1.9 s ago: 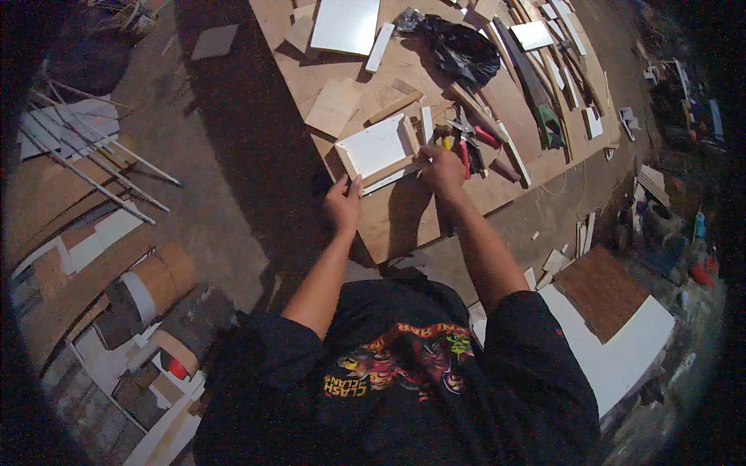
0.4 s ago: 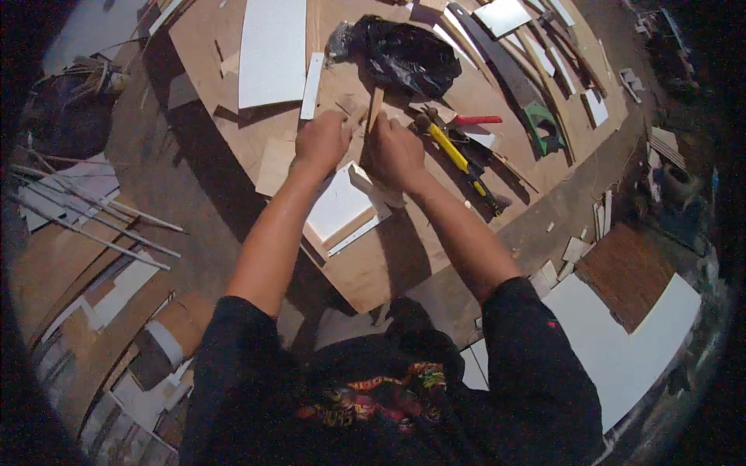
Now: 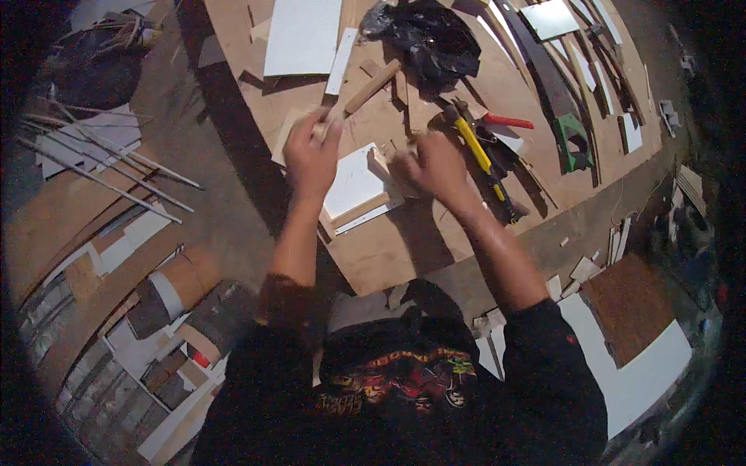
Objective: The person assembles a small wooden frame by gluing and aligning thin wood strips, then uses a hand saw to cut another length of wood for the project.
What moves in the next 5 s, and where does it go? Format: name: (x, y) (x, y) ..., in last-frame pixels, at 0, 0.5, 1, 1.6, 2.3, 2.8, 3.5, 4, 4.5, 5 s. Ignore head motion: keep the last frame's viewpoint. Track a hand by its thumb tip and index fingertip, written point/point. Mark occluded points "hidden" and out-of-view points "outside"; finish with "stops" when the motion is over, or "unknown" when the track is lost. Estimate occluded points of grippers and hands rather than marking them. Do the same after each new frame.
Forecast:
dark pencil: (396, 149) (416, 177) (420, 176) (418, 176) (423, 177) (423, 177) (427, 177) (428, 176) (423, 175) (413, 177)
left hand: (338, 124)/(325, 112) (332, 206)/(318, 192) (338, 202)/(331, 191) (336, 204)/(328, 194) (345, 199)/(331, 192) (346, 199)/(337, 193) (345, 197)/(335, 192) (347, 196)/(335, 190) (346, 196)/(337, 191) (341, 196)/(338, 196)
right hand: (408, 156)/(413, 139) (407, 184)/(413, 171) (409, 178)/(414, 167) (405, 177)/(409, 167) (408, 177)/(414, 168) (407, 177)/(416, 169) (410, 177)/(418, 169) (414, 177)/(421, 170) (413, 175)/(419, 166) (407, 178)/(411, 172)

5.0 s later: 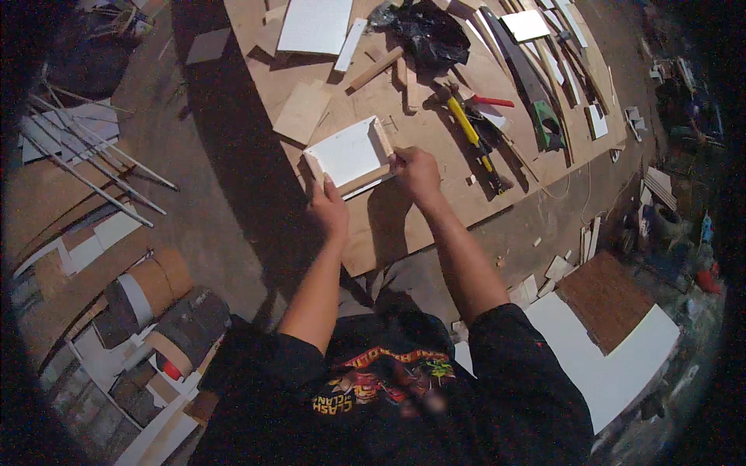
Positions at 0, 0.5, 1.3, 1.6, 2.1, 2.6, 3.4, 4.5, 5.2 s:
wooden crosspiece strip: (364, 181) (356, 185) (371, 182) (378, 177) (376, 179) (367, 182) (362, 181) (369, 176) (375, 175)
dark pencil: (399, 158) (404, 159) (412, 161) (419, 158) (414, 161) (403, 161) (403, 158) hidden hidden
left hand: (329, 177)/(325, 179) (321, 183)/(310, 180) (333, 181)/(327, 182) (343, 179)/(337, 180) (340, 180)/(333, 183) (330, 182)/(320, 182) (327, 179)/(312, 177) (368, 192)/(363, 167) (376, 183)/(376, 164)
right hand: (393, 159)/(396, 154) (387, 166)/(388, 159) (399, 161)/(402, 153) (406, 154)/(412, 149) (404, 157)/(408, 153) (392, 160)/(398, 155) (392, 158)/(396, 155) (400, 186)/(401, 155) (407, 174)/(396, 151)

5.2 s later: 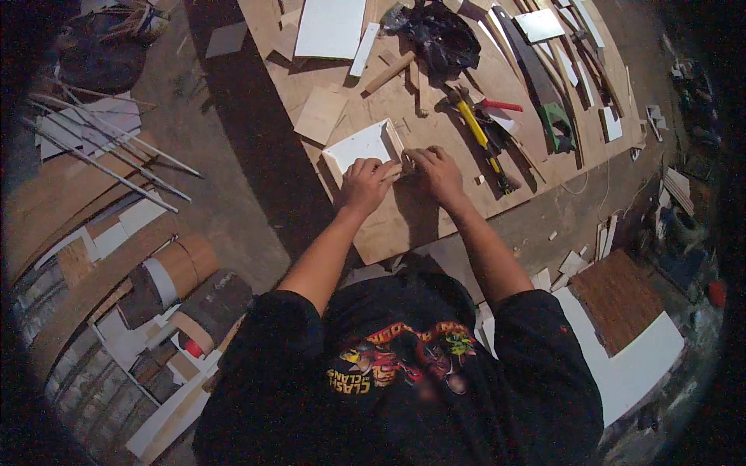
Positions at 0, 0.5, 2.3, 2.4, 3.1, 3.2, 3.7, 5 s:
left hand: (392, 179)/(392, 161) (394, 179)/(393, 165) (392, 141)/(371, 119) (390, 141)/(371, 118) (377, 141)/(365, 122) (378, 140)/(364, 121) (378, 140)/(363, 123) (390, 139)/(370, 120)
right hand: (421, 171)/(411, 149) (418, 175)/(404, 154) (409, 165)/(409, 162) (410, 165)/(409, 162) (406, 184)/(410, 170) (406, 182)/(411, 167) (408, 182)/(410, 171) (408, 182)/(410, 178)

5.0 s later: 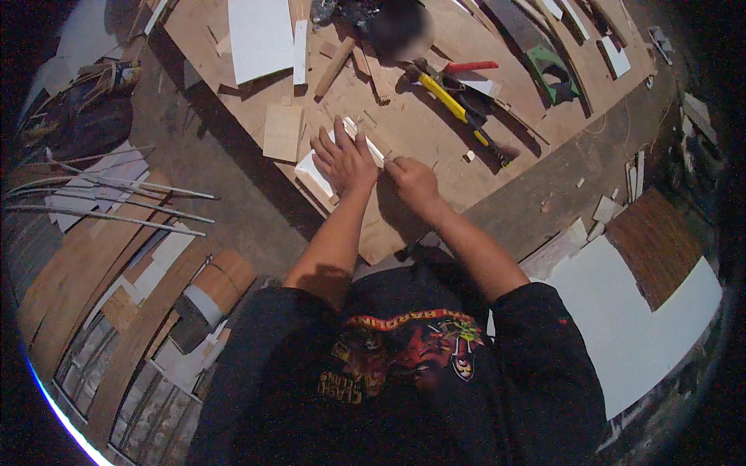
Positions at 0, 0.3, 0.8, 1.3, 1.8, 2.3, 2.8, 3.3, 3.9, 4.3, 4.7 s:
short white-faced wood strip: (301, 52) (301, 52) (301, 52) (301, 52) (300, 53) (304, 87) (283, 118) (314, 135) (327, 142) (333, 137) (336, 136)
dark pencil: (389, 158) (391, 159) hidden hidden hidden (323, 127) (328, 151) (382, 171) (381, 163) (408, 168) (402, 166)
left hand: (361, 135)/(336, 120) (362, 135)/(338, 116) (363, 134)/(338, 117) (360, 136)/(340, 120) (308, 139)/(301, 130) (283, 113)/(293, 108) (285, 123)/(307, 115) (317, 135)/(321, 122) (334, 152)/(330, 134) (330, 138)/(330, 125) (332, 140)/(332, 127)
right hand: (390, 176)/(392, 171) (389, 175)/(393, 170) (398, 174)/(394, 163) (397, 159)/(403, 149) (301, 84)/(319, 65) (315, 111)/(314, 99) (311, 152)/(313, 136) (367, 167)/(369, 160) (368, 163)/(374, 153) (395, 166)/(399, 159) (389, 163)/(396, 155)

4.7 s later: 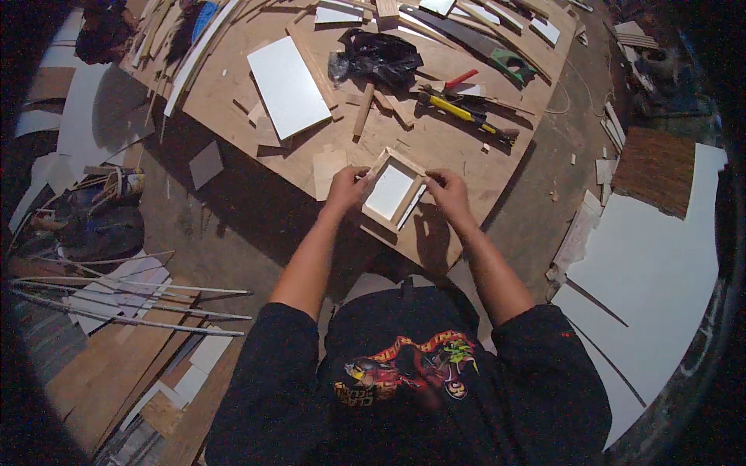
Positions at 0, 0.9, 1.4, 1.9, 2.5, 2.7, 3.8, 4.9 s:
short white-faced wood strip: (374, 172) (373, 172) (375, 173) (414, 165) (431, 148) (424, 147) (436, 137) (436, 137)
dark pencil: (436, 179) (412, 195) (435, 181) hidden hidden hidden hidden hidden
left hand: (370, 178)/(366, 169) (374, 182)/(367, 171) (372, 179)/(365, 171) (412, 194)/(410, 199) (406, 190)/(402, 191) (407, 191)/(404, 191) (364, 147)/(357, 143) (316, 130)/(315, 142)
right hand: (425, 180)/(427, 174) (405, 199)/(409, 188) (427, 183)/(433, 173) (428, 179)/(428, 167) (452, 139)/(450, 146) (446, 135)/(447, 146) (379, 139)/(370, 117) (373, 117)/(380, 99)

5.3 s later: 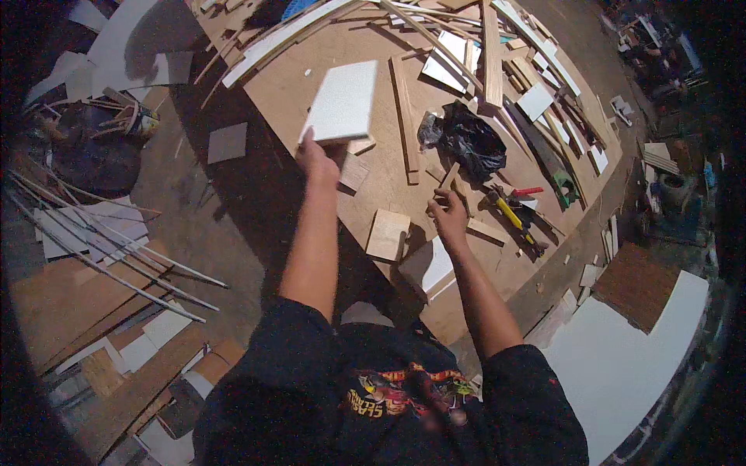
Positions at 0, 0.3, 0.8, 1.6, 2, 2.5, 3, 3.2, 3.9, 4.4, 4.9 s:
wide white rectangular board: (342, 103) (320, 112) stops
long thin wood strip: hidden hidden hidden (421, 14) (396, 11) stops
long thin white strip: hidden hidden hidden (406, 6) (406, 6) (403, 23) (405, 8) stops
white-faced plywood plank: hidden hidden hidden outside outside outside outside outside outside (415, 33) (412, 66)
left hand: (311, 128)/(318, 130) (307, 144)/(309, 155) (344, 179)/(326, 174) (379, 68)/(371, 53) (373, 69)/(366, 63) (377, 75)/(366, 68) (376, 77)/(365, 70) (377, 77)/(366, 70) (352, 96)/(356, 80) (376, 80)/(365, 72) (377, 78)/(367, 72)
right hand: (429, 202)/(436, 191) (439, 210)/(444, 204) (426, 205)/(432, 197) (419, 52)/(439, 35) (402, 26)/(408, 26) (401, 12)/(413, 8) outside outside outside (423, 24)/(419, 20) (467, 20)/(477, 28)

